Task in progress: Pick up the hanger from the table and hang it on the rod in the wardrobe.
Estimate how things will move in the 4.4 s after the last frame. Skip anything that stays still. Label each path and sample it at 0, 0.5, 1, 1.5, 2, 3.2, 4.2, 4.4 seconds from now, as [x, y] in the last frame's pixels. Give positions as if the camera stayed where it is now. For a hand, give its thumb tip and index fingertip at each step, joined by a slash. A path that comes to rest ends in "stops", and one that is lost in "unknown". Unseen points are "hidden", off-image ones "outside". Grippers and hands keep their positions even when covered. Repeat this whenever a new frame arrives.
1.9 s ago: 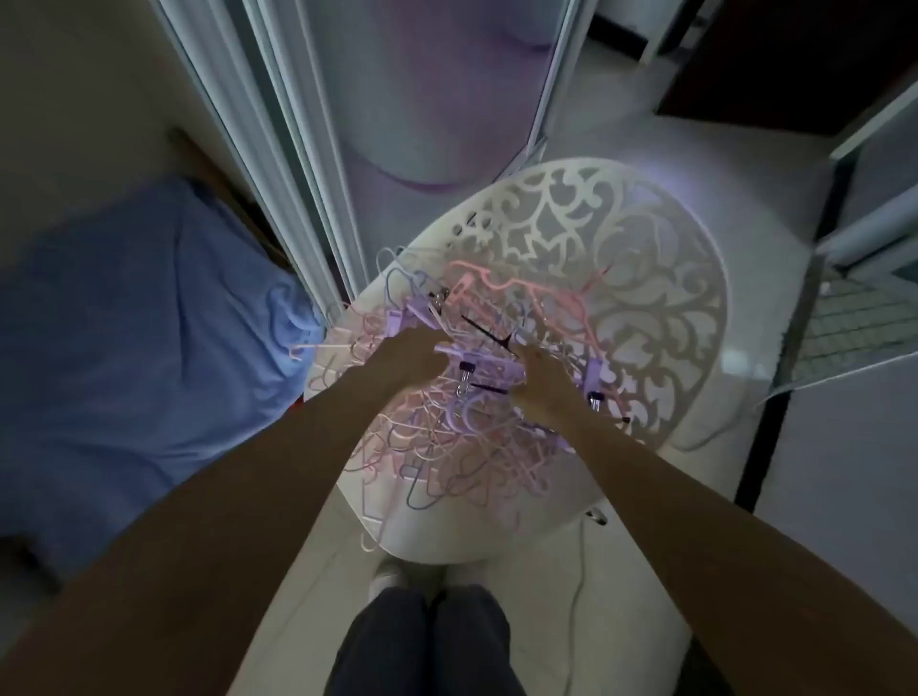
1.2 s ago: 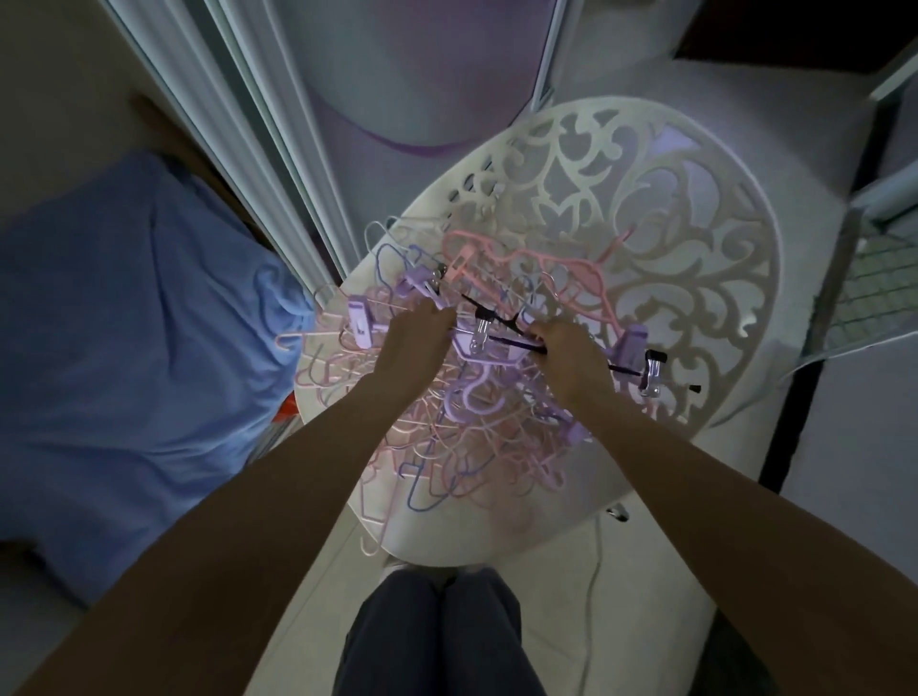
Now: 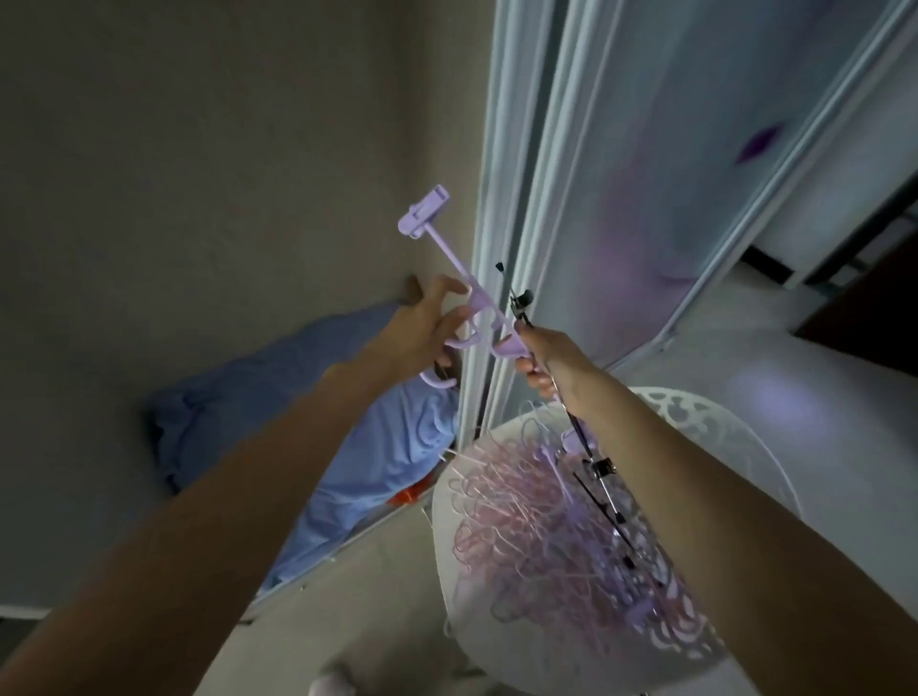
purple plastic clip hanger: [491, 316] [247, 217] [50, 216] outside outside outside outside outside
black metal clip hanger: [554, 382] [318, 271] [134, 55] outside outside outside outside outside
left hand: [464, 310]/[458, 295] [187, 247]/[183, 229] [7, 101]/outside outside outside outside outside outside
right hand: [516, 323]/[498, 344] [280, 219]/[260, 237] [90, 30]/[112, 69] outside outside outside outside outside

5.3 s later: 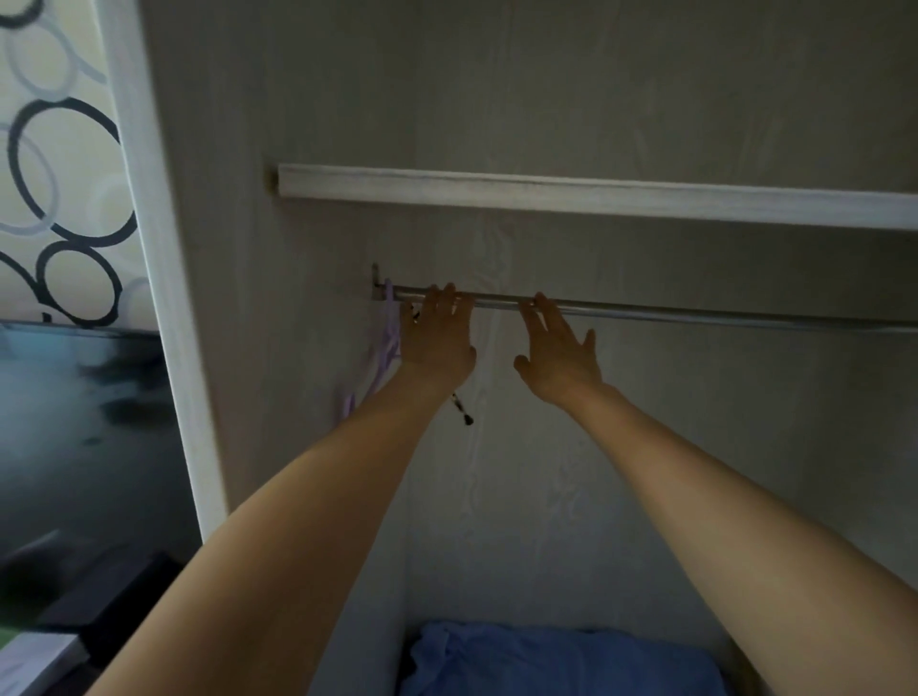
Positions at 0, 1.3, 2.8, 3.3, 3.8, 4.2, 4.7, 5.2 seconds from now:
left hand: [461, 340]/[461, 285] [777, 667]/[763, 675] outside outside outside outside outside outside
right hand: [517, 354]/[527, 298] outside unknown

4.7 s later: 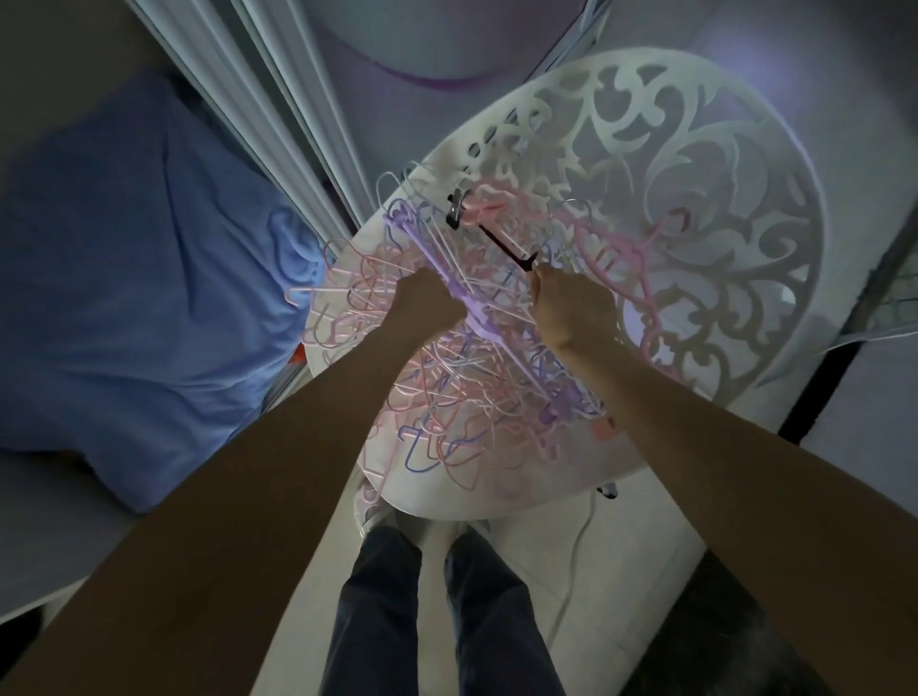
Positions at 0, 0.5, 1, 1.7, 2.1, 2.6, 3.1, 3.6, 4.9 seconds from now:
purple plastic clip hanger: [472, 309] [458, 249] [485, 269] [563, 292] [575, 269] [563, 278] [544, 285] [542, 293] hidden
black metal clip hanger: [532, 267] [563, 211] [627, 260] [673, 246] [672, 266] [661, 280] [659, 265] [622, 248] hidden
pink plastic clip hanger: [581, 265] [581, 202] [623, 221] [658, 214] [667, 223] [657, 228] [648, 209] [598, 226] hidden
left hand: [455, 306]/[446, 313] [497, 217]/[497, 215] [596, 251]/[586, 235] [665, 175]/[625, 226] [641, 163]/[620, 209] [605, 154]/[600, 137] [639, 149]/[598, 201] [627, 121]/[603, 191] unknown
right hand: [548, 276]/[546, 278] [567, 211]/[575, 218] [650, 269]/[627, 265] [674, 253]/[657, 264] [677, 278]/[656, 278] [670, 286]/[643, 279] [669, 280]/[642, 271] [629, 253]/[608, 248] unknown

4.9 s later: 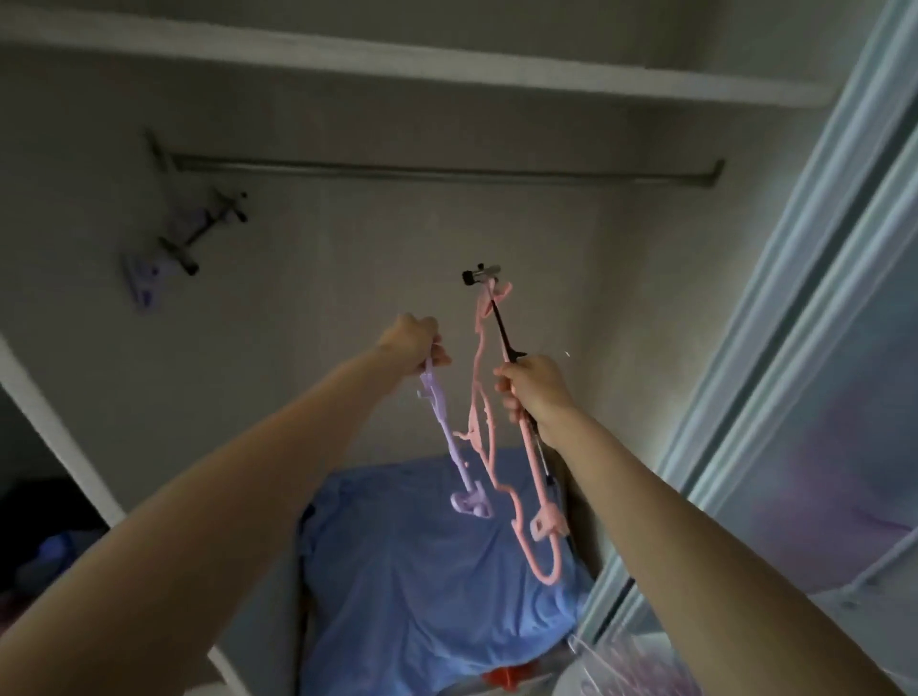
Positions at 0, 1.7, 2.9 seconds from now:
purple plastic clip hanger: [438, 406] [306, 224] [312, 236]
black metal clip hanger: [515, 360] [397, 209] [381, 251]
pink plastic clip hanger: [502, 423] [402, 278] [384, 301]
left hand: [427, 327]/[437, 342] [301, 157]/[308, 171] [296, 161]/[311, 149]
right hand: [503, 378]/[497, 382] [385, 207]/[385, 230] [375, 258]/[367, 265]

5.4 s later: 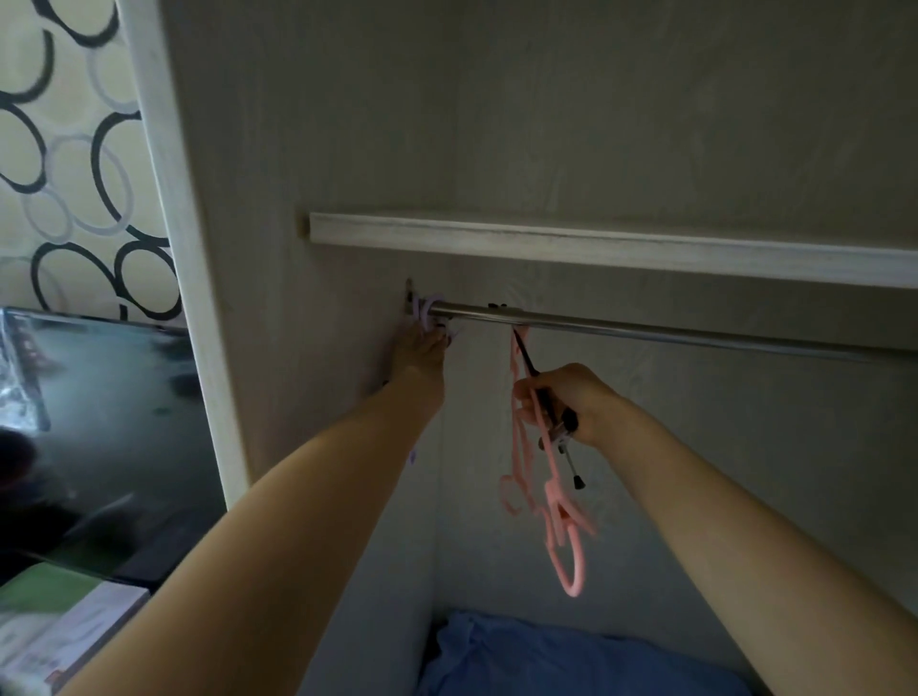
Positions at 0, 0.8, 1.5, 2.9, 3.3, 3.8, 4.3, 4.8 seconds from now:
black metal clip hanger: [542, 387] [547, 389] [543, 398] [660, 456] [685, 460] [705, 435] [688, 446] [675, 421]
pink plastic clip hanger: [536, 452] [547, 457] [545, 466] [632, 526] [623, 506] [617, 499] [642, 481] [592, 427]
left hand: [469, 371]/[452, 374] [428, 294]/[429, 291] [443, 347]/[436, 289] [607, 482]/[571, 502] [609, 455]/[547, 435] [653, 432]/[614, 418] [646, 384]/[664, 407] [581, 328]/[582, 295]
right hand: [518, 389]/[514, 393] [526, 392]/[520, 396] [519, 399]/[513, 403] [644, 459]/[629, 447] [673, 473]/[663, 479] [704, 450]/[692, 450] [642, 456]/[644, 465] [663, 420]/[649, 417]

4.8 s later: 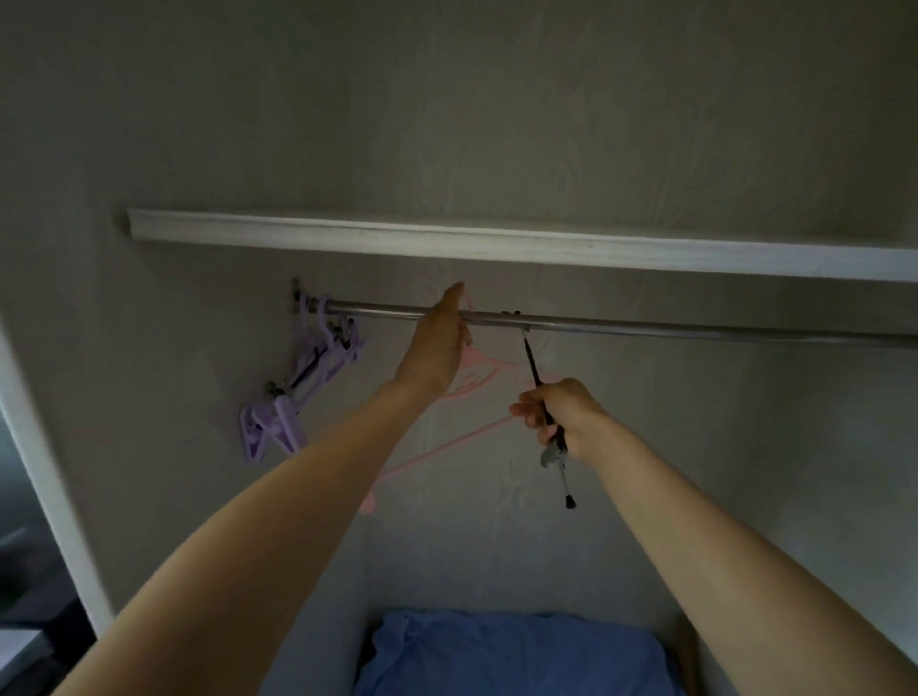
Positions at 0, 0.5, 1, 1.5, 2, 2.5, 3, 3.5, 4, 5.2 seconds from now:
black metal clip hanger: [544, 400] [523, 389] [499, 378] [486, 382] [471, 384] [497, 406] [524, 402] [488, 393] [446, 376] [408, 363]
pink plastic clip hanger: [452, 409] [403, 396] [401, 380] [343, 388] [344, 383] [321, 363] stops
left hand: [456, 319]/[460, 288] [403, 334]/[403, 305] [396, 317]/[408, 307] [378, 337]/[374, 295] [385, 342]/[387, 293] [419, 328]/[420, 301] [504, 311]/[518, 316] [492, 322]/[490, 340] [439, 292]/[434, 308] [404, 318]/[422, 294]
right hand: [533, 400]/[522, 398] [506, 392]/[496, 389] [480, 379]/[472, 384] [469, 385]/[459, 387] [453, 390]/[446, 397] [485, 414]/[473, 422] [543, 396]/[528, 420] [495, 381]/[483, 386] [442, 353]/[428, 375] [445, 338]/[442, 297]

